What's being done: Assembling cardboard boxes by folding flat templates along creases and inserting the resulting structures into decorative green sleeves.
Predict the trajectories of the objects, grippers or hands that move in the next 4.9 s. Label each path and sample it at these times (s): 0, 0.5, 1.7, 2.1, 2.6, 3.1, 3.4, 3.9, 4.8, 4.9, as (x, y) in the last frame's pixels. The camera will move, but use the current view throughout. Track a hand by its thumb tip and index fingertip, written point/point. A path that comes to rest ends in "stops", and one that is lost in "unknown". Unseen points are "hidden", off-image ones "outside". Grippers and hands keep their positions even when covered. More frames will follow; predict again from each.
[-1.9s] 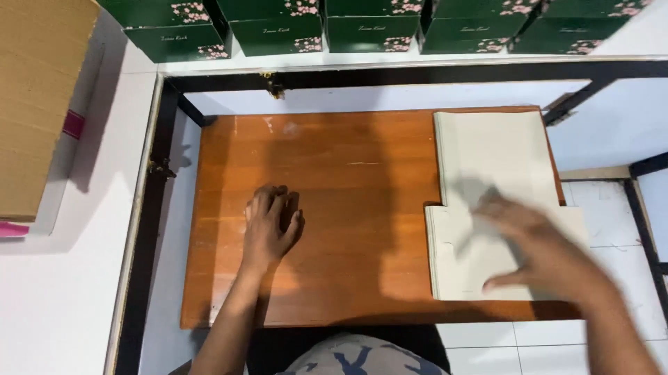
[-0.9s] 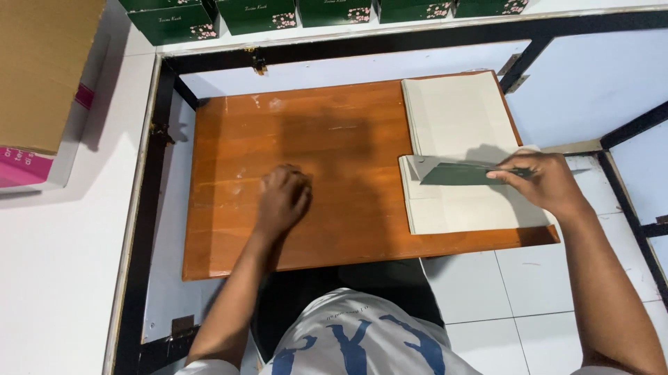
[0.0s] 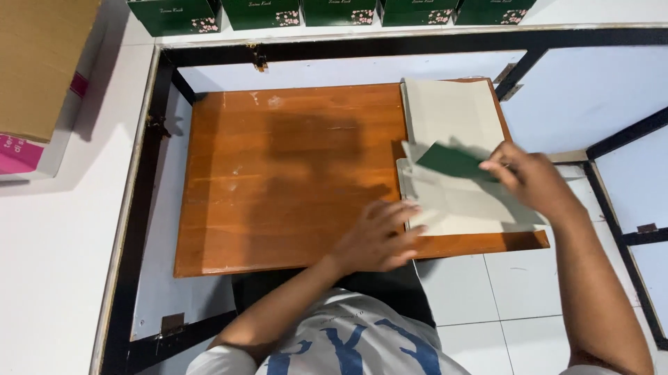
green and cream cardboard box template: (470, 161) (477, 150) (305, 203) (299, 201) (290, 205) (290, 204) (289, 204) (288, 204) (303, 202) (303, 203)
left hand: (408, 243)/(415, 223) (421, 241)/(429, 231) (241, 231)/(215, 232) (336, 226)/(327, 194) (327, 197)/(322, 173) (336, 205)/(325, 173) (338, 205)/(325, 172) (333, 201)/(322, 172) (329, 205)/(328, 181) (327, 202)/(326, 180)
right hand: (489, 166)/(496, 168) (505, 161)/(507, 157) (385, 227)/(375, 223) (370, 212)/(374, 188) (328, 206)/(340, 178) (340, 191)/(350, 179) (341, 225)/(353, 212) (340, 288)/(351, 256) (357, 263)/(358, 227) (345, 274)/(344, 233)

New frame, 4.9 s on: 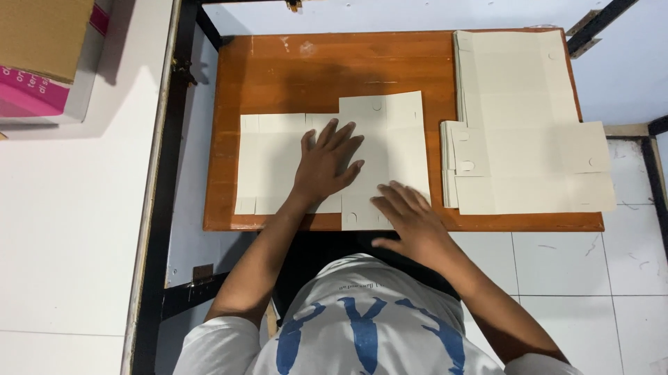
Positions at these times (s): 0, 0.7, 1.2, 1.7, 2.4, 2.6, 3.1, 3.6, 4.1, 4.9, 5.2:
left hand: (361, 164)/(361, 139) (348, 159)/(355, 136) (349, 167)/(349, 125) (341, 148)/(346, 132) (355, 163)/(343, 140) (358, 160)/(337, 130) (361, 167)/(350, 145) (364, 170)/(351, 146) (359, 166)/(349, 135) (389, 175)/(384, 140) (389, 174)/(383, 140)
right hand: (375, 240)/(377, 198) (351, 190)/(365, 133) (353, 192)/(374, 138) (388, 197)/(393, 159) (357, 155)/(367, 107) (354, 130)/(371, 91) (351, 135)/(358, 106) (357, 132)/(381, 73) (404, 129)/(409, 97) (408, 145)/(393, 136) (423, 140)/(413, 131)

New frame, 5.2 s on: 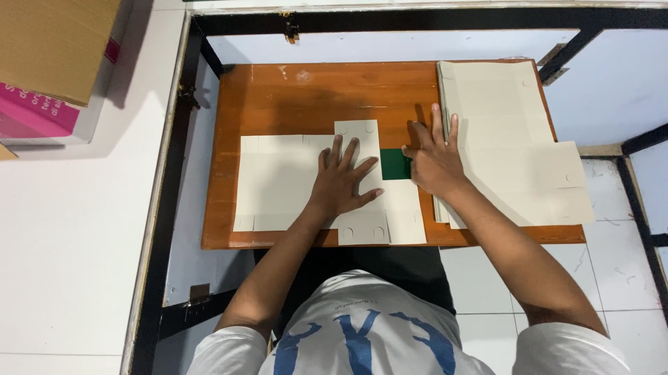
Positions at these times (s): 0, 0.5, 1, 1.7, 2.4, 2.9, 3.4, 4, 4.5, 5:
left hand: (381, 192)/(374, 160) (384, 201)/(381, 159) (389, 195)/(379, 141) (381, 220)/(383, 147) (372, 206)/(373, 152) (338, 181)/(324, 141) (329, 165)/(325, 142) (330, 164)/(326, 141) (334, 171)/(327, 143) (343, 185)/(337, 146)
right hand: (412, 159)/(403, 151) (407, 264)/(401, 189) (410, 193)/(410, 184) (377, 210)/(392, 147) (413, 210)/(417, 158) (376, 224)/(367, 167) (344, 147)/(353, 124) (345, 182)/(350, 146) (375, 140)/(390, 109) (381, 169)/(409, 138)

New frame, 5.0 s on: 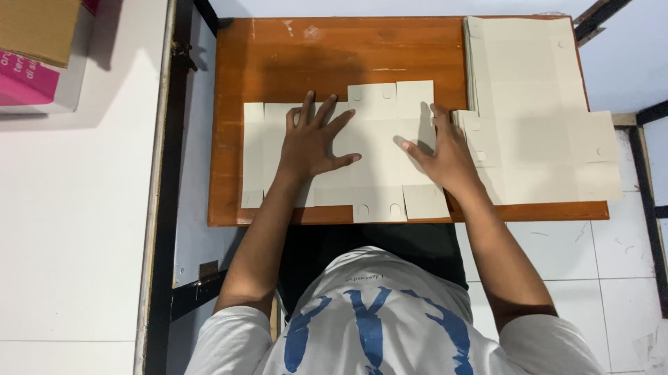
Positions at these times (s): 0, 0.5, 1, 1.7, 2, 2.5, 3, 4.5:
green and cream cardboard box template: (345, 154) (328, 154) (329, 154) (325, 154) (336, 152) (315, 146) (301, 147) (350, 143)
left hand: (359, 159)/(352, 115) (357, 159)/(351, 112) (358, 161)/(352, 112) (354, 155)/(349, 111) (346, 150)/(343, 114) (341, 145)/(341, 115) (331, 138)/(321, 106) (315, 136)/(301, 106)
right hand: (402, 142)/(434, 106) (365, 175)/(378, 139) (372, 166)/(393, 127) (361, 200)/(381, 147) (410, 172)/(420, 134) (373, 162)/(354, 147) (322, 145)/(337, 112) (359, 240)/(354, 207)

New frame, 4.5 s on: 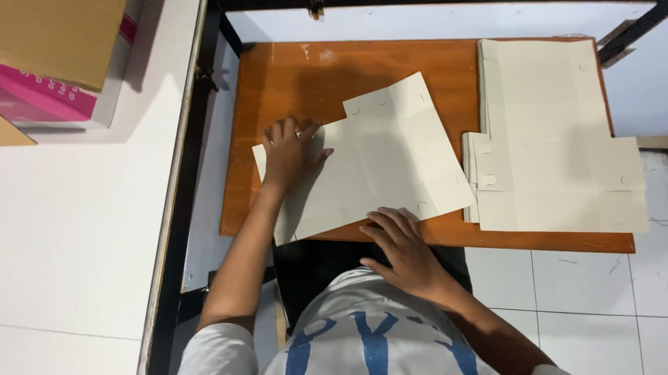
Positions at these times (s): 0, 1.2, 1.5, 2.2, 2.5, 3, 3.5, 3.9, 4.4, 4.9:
green and cream cardboard box template: (361, 162) (357, 174) (355, 175) (358, 179) (358, 176) (359, 194) stops
left hand: (328, 154)/(316, 126) (337, 197)/(341, 161) (338, 198)/(340, 157) (347, 213)/(332, 172) (346, 212)/(331, 173) (301, 182)/(290, 164) (306, 184)/(297, 175) (330, 196)/(321, 171) (294, 190)/(292, 177) (290, 186)/(278, 175)
right hand: (364, 259)/(361, 227) (327, 214)/(338, 157) (356, 209)/(373, 155) (325, 171)/(322, 143) (340, 168)/(347, 145) (351, 217)/(339, 193) (353, 252)/(334, 162) stops

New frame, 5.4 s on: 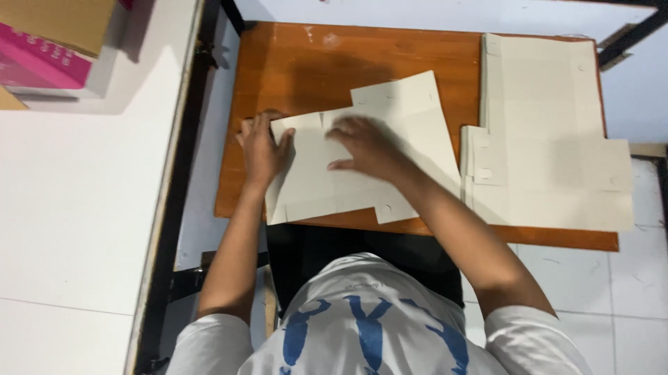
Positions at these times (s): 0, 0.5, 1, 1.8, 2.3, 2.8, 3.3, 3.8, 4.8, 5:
left hand: (292, 130)/(280, 120) (292, 131)/(284, 122) (291, 133)/(284, 120) (284, 130)/(279, 124) (283, 136)/(279, 127) (287, 162)/(272, 146) (270, 159)/(256, 149) (279, 161)/(278, 149) (281, 197)/(272, 191) (291, 201)/(271, 189)
right hand: (327, 180)/(326, 137) (299, 190)/(302, 182) (280, 207)/(297, 163) (317, 193)/(314, 162) (315, 229)/(300, 153) (294, 216)/(287, 139) (291, 210)/(292, 138) (292, 199)/(293, 141) (290, 188)/(291, 144) (292, 181)/(292, 144)

